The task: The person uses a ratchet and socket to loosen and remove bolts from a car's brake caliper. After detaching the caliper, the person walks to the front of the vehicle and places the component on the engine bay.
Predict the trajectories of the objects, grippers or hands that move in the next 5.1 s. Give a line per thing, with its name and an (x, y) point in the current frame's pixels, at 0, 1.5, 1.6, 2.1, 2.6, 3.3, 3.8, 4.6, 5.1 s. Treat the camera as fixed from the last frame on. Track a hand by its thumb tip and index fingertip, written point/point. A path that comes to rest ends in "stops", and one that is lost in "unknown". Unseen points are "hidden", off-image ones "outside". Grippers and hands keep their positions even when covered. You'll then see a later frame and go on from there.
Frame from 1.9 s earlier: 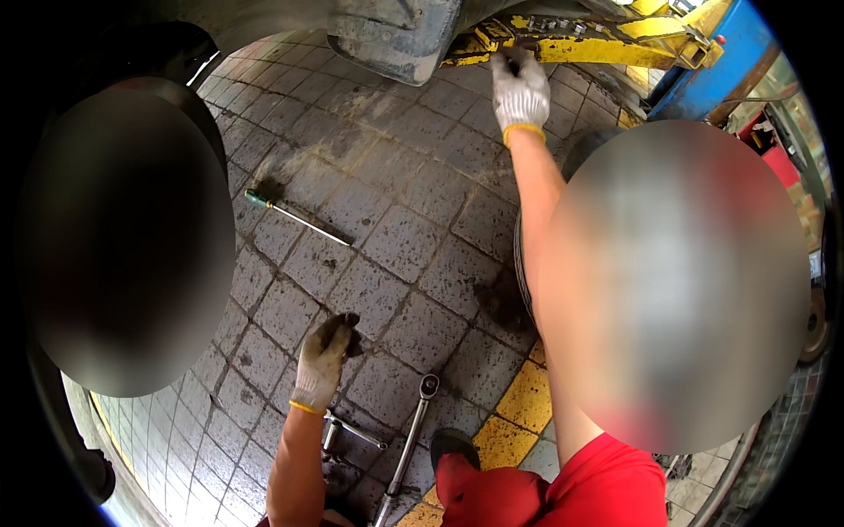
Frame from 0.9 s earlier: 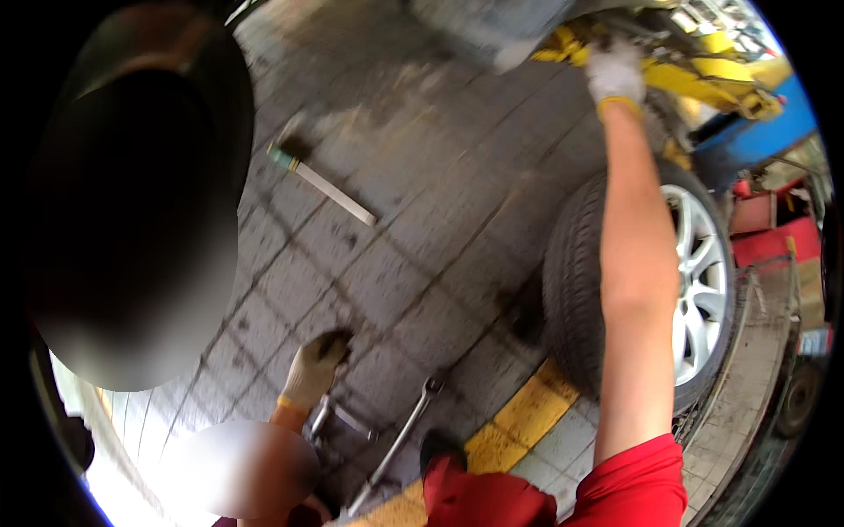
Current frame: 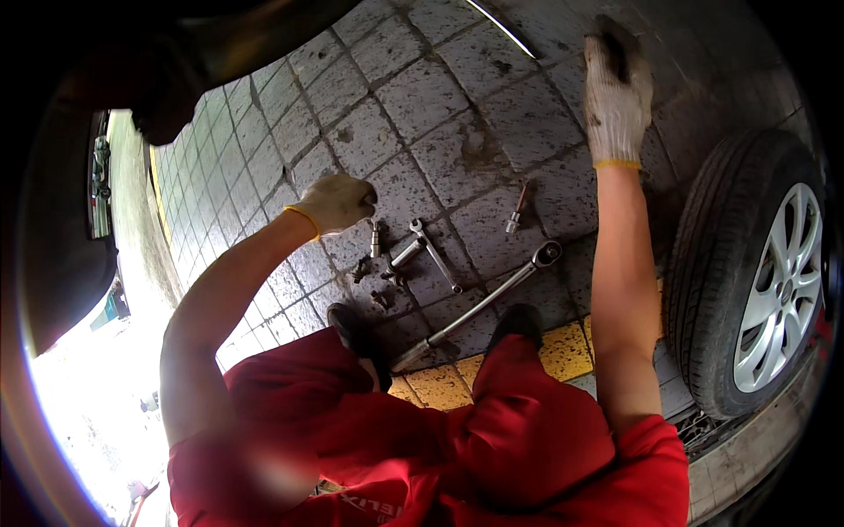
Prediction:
long chrome ratchet wrench: (475, 310) (475, 310) (475, 310) (479, 317) (475, 318) (491, 314) (476, 322) (234, 171) (247, 80)
chrome socket with short extension: (376, 240) outside outside outside outside outside outside outside outside
left hand: (373, 209)/(369, 202) (180, 11)/outside outside outside outside outside outside (208, 137)/(257, 100) (306, 113)/(316, 112)
right hand: (593, 40)/(602, 27) (522, 274)/(560, 279) (523, 273)/(561, 278) (528, 274)/(566, 277) (522, 271)/(558, 285) (539, 277)/(561, 272) (543, 266)/(552, 282) (213, 87)/(242, 86) (191, 14)/outside

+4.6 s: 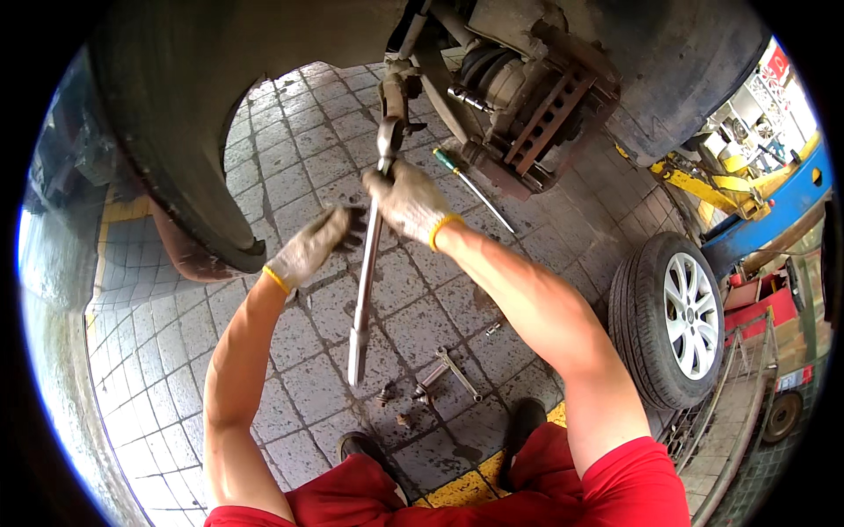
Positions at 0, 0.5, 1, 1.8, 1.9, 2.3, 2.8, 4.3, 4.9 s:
long chrome ratchet wrench: (369, 257) (381, 190) (401, 164) (397, 170) (390, 175) (391, 186) (371, 207) (387, 179) (380, 183)
chrome socket with short extension: (467, 99) (467, 99) (467, 99) (459, 106) (459, 103) (465, 105) (432, 116) hidden hidden
left hand: (344, 216)/(356, 211) (377, 242)/(372, 246) (406, 221)/(397, 224) (408, 237)/(390, 239) (388, 245)/(374, 247) (380, 276)/(368, 278) (372, 277)/(363, 277) (356, 280)/(347, 285) (324, 301)/(315, 310)
right hand: (373, 177)/(384, 192) (391, 107)/(402, 113) (412, 94)/(421, 89) (425, 90)/(423, 94) (404, 91)/(406, 97) (409, 86)/(413, 82) (390, 91)/(397, 101) (451, 104)/(452, 95) (446, 110)/(439, 101)

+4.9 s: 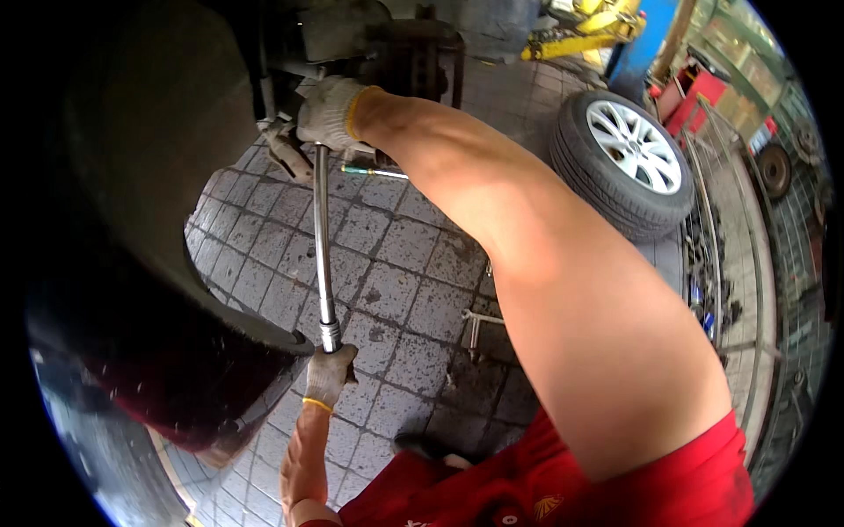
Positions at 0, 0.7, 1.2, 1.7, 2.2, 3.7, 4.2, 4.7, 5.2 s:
long chrome ratchet wrench: (322, 237) (323, 241) (322, 222) (290, 265) (320, 218) (327, 231) (307, 242) (319, 252) (290, 237)
left hand: (351, 353)/(349, 365) (369, 346)/(364, 348) (360, 300)/(354, 311) (313, 413)/(314, 404) (364, 286)/(353, 282) (356, 318)/(348, 324) (341, 359)/(334, 355) (350, 377)/(342, 373) (344, 354)/(336, 353)
right hand: (327, 148)/(317, 145) (309, 165)/(300, 155) (318, 150)/(309, 143) (326, 161)/(314, 149) (329, 144)/(317, 134) (337, 136)/(324, 127) (339, 136)/(329, 130) (349, 130)/(337, 124) (301, 127)/(300, 113)

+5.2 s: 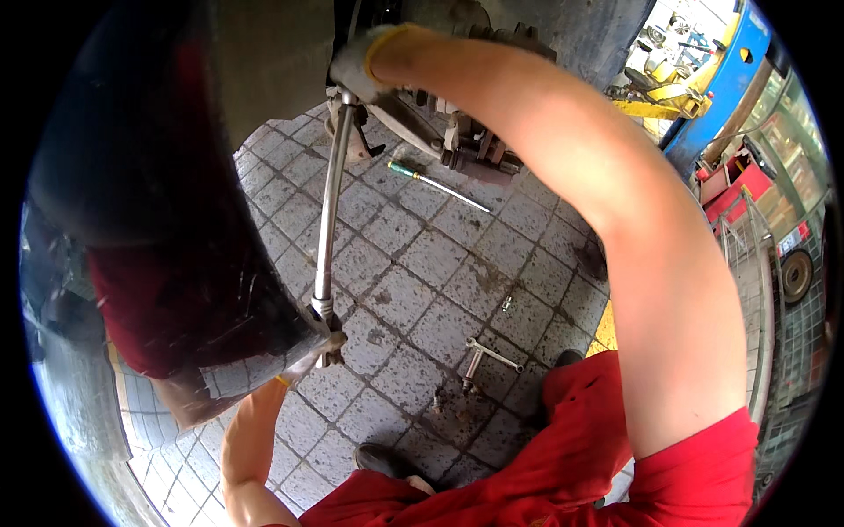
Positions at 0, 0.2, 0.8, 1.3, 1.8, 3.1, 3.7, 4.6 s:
long chrome ratchet wrench: (331, 204) (346, 199) (384, 178) (380, 156) (387, 149) hidden hidden (388, 177)
left hand: (345, 339)/(338, 336) (347, 319)/(338, 315) (384, 302)/(378, 292) (380, 260)/(371, 257) (391, 240)/(372, 228) (374, 273)/(367, 279) (362, 299)/(353, 309) (389, 295)/(378, 292)
right hand: (377, 100)/(380, 86) (377, 72)/(380, 62) (423, 57)/(427, 51) (420, 68)/(404, 61) (423, 67)/(430, 60) (412, 69)/(409, 50) (406, 56)/(403, 48) (416, 72)/(398, 63)

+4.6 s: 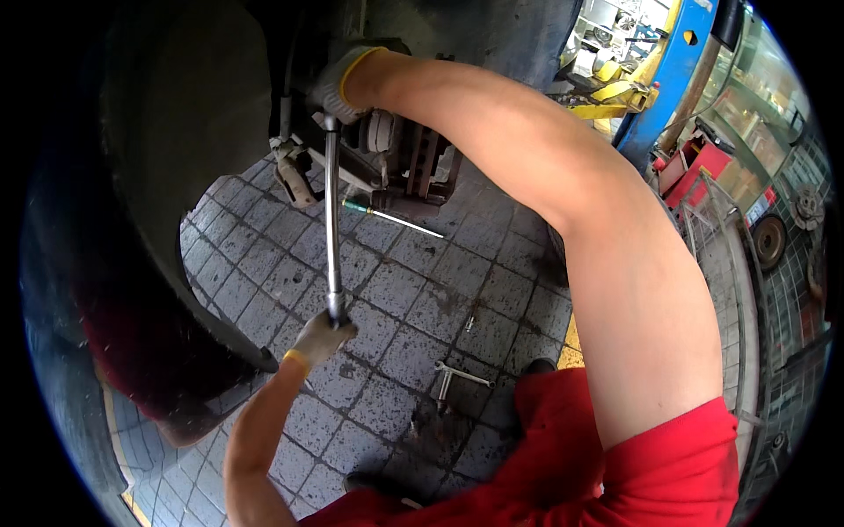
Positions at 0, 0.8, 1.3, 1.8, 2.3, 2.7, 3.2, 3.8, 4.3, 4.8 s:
long chrome ratchet wrench: (331, 217) (282, 240) (322, 206) (279, 260) (307, 210) (316, 206) (325, 202) (293, 257) (320, 207) hidden
chrome socket with short extension: hidden hidden hidden (342, 108) (354, 104) (338, 120) (323, 136) (338, 121) (345, 117) (354, 109)
left hand: (349, 329)/(339, 327) (292, 396)/(293, 388) (351, 298)/(342, 300) (302, 381)/(289, 368) (377, 291)/(347, 252) (321, 93)/(293, 109) (329, 98)/(304, 132) (327, 103)/(307, 124) (340, 93)/(313, 129) (345, 92)/(309, 121)
right hand: (345, 113)/(328, 106) (340, 105)/(337, 104) (347, 107)/(344, 104) (291, 207)/(295, 195) (263, 313)/(255, 321) (238, 347)/(225, 343) (311, 261)/(316, 272) (258, 336)/(262, 355) (306, 268)/(313, 273) (265, 353)/(269, 354)

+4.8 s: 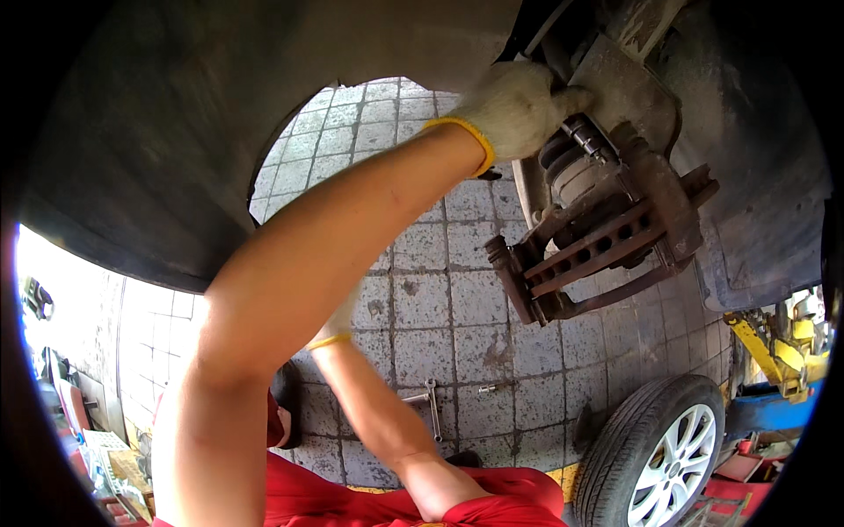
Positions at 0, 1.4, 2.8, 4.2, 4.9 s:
left hand: (591, 112)/(537, 105) (578, 134)/(585, 107) (582, 107)/(539, 101) (555, 115)/(535, 103) (568, 110)/(526, 110)
right hand: (315, 244)/(321, 246) (459, 217)/(461, 219) (445, 207)/(454, 211) (282, 252)/(300, 229) (293, 254)/(308, 234)

